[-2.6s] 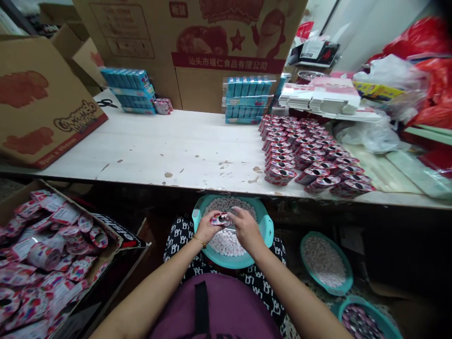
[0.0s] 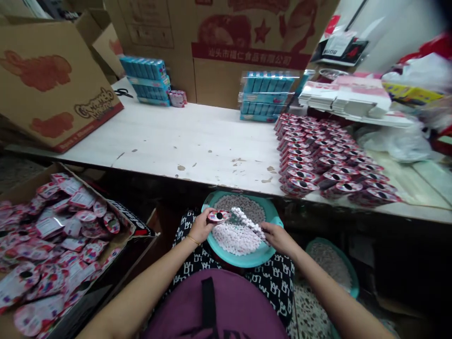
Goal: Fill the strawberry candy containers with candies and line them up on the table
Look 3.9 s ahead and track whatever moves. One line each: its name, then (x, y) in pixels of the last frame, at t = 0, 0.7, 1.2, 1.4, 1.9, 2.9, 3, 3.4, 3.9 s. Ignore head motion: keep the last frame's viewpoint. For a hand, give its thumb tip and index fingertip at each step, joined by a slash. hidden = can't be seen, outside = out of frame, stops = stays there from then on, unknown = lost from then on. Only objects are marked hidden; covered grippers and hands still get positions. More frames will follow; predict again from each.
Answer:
pink strawberry candy container: (218, 218) (223, 218) (209, 212) (207, 210) (223, 221) (225, 217) (223, 213) (227, 210) (251, 169)
narrow metal scoop: (247, 221) (246, 223) (237, 227) (234, 228) (242, 225) (240, 220) (240, 218) (241, 223) (241, 223)
left hand: (219, 223)/(218, 213) (218, 224)/(224, 214) (211, 217)/(206, 208) (209, 217)/(204, 208) (219, 226)/(226, 216) (221, 221)/(224, 210) (222, 220)/(222, 208) (232, 218)/(222, 201) (253, 175)/(244, 160)
right hand: (264, 234)/(257, 236) (263, 222)/(262, 226) unknown

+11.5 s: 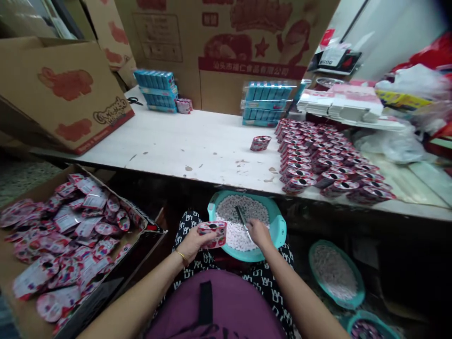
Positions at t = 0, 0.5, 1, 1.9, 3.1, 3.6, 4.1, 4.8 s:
pink strawberry candy container: (213, 234) (212, 225) (211, 223) (230, 217) (227, 216) (228, 215) (223, 211) (234, 209)
narrow metal scoop: (242, 219) (257, 207) (237, 228) (247, 215) (244, 218) (250, 219) (252, 227) (243, 220)
left hand: (218, 235)/(219, 226) (218, 219)/(218, 217) (217, 218)/(217, 214) (231, 218)/(235, 209) (228, 218)/(232, 209) (229, 218)/(233, 210) (229, 216)/(228, 206) (239, 214)/(238, 202)
right hand: (248, 226)/(246, 227) (266, 221)/(263, 223) (249, 237)/(244, 240) (257, 214)/(256, 214) (260, 219)/(259, 224) (267, 222)/(265, 227) (270, 232)/(266, 234) (248, 211)/(241, 197)

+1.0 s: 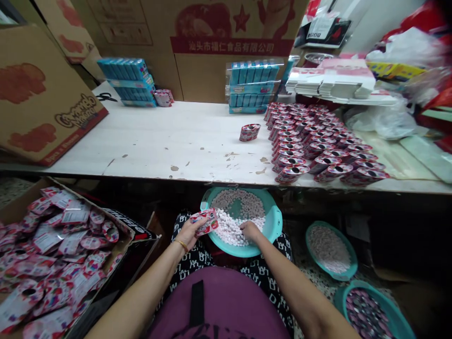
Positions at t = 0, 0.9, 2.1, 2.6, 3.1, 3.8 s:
pink strawberry candy container: (205, 222) (225, 212) (221, 212) (222, 211) (216, 208) (227, 205)
narrow metal scoop: (232, 224) (239, 212) (237, 214) (243, 215) (246, 222) (236, 218)
left hand: (208, 219)/(209, 214) (225, 216)/(227, 206) (221, 216)/(224, 206) (222, 216)/(225, 207) (221, 215)/(219, 204) (231, 211)/(229, 199)
right hand: (245, 232)/(240, 235) (249, 210)/(249, 210) (253, 215)/(253, 220) (260, 217)/(259, 222) (264, 226)/(261, 228) (240, 208)/(232, 193)

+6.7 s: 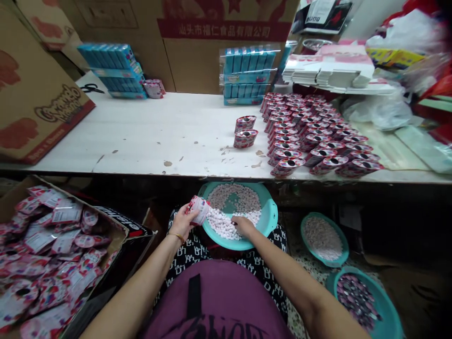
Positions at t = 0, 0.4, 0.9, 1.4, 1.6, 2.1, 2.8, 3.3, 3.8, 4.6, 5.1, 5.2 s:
pink strawberry candy container: (198, 210) (215, 203) (221, 207) (198, 202) (198, 202) (220, 210) (211, 202) (238, 160) (242, 147) stops
pink strawberry candy container: hidden hidden hidden hidden hidden hidden hidden hidden hidden (71, 253) (183, 251) (183, 255)
narrow metal scoop: (222, 219) (238, 206) (234, 208) (221, 218) (226, 216) (231, 214) (240, 216) (240, 216) (232, 218) (218, 226) (233, 205) (236, 200)
left hand: (199, 210)/(195, 203) (215, 208)/(216, 199) (217, 214)/(221, 204) (203, 207)/(197, 199) (203, 207)/(198, 198) (217, 215)/(222, 204) (205, 207)/(210, 195) (217, 185)/(207, 169) (106, 257)/(98, 239) (63, 254)/(65, 245) (176, 252)/(178, 235) (176, 258)/(180, 239)
right hand: (238, 225)/(232, 224) (255, 212)/(248, 212) (248, 206)/(246, 208) (237, 226)/(232, 224) (244, 224)/(238, 222) (247, 211)/(245, 215) (236, 213)/(233, 197) (244, 161)/(237, 151) (245, 219)/(244, 220) (232, 236)/(236, 238) unknown

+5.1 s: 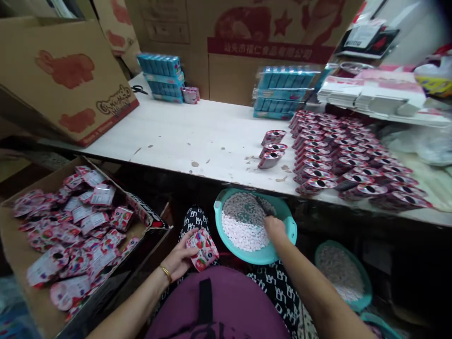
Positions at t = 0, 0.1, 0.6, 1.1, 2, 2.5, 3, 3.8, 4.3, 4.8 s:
pink strawberry candy container: (273, 150) (273, 150) (273, 150) (273, 150) (273, 150) (273, 150) (273, 150) (273, 150) (273, 147) (271, 139)
pink strawberry candy container: (270, 159) (270, 159) (270, 159) (270, 159) (270, 159) (270, 159) (270, 159) (270, 159) (270, 154) (273, 146)
pink strawberry candy container: (202, 250) (201, 254) (211, 220) (232, 213) (220, 204) (233, 215) (232, 209) (258, 193) (272, 167) (277, 149)
narrow metal scoop: (252, 214) (256, 211) (239, 230) (253, 217) (240, 227) (254, 219) (255, 221) (257, 223) (257, 223) hidden
left hand: (197, 249)/(197, 233) (196, 255)/(199, 237) (214, 227)/(210, 211) (230, 219)/(235, 208) (226, 212)/(220, 201) (230, 221)/(237, 210) (224, 216)/(231, 205) (252, 207)/(244, 188) (272, 175)/(266, 144) (281, 153)/(275, 129)

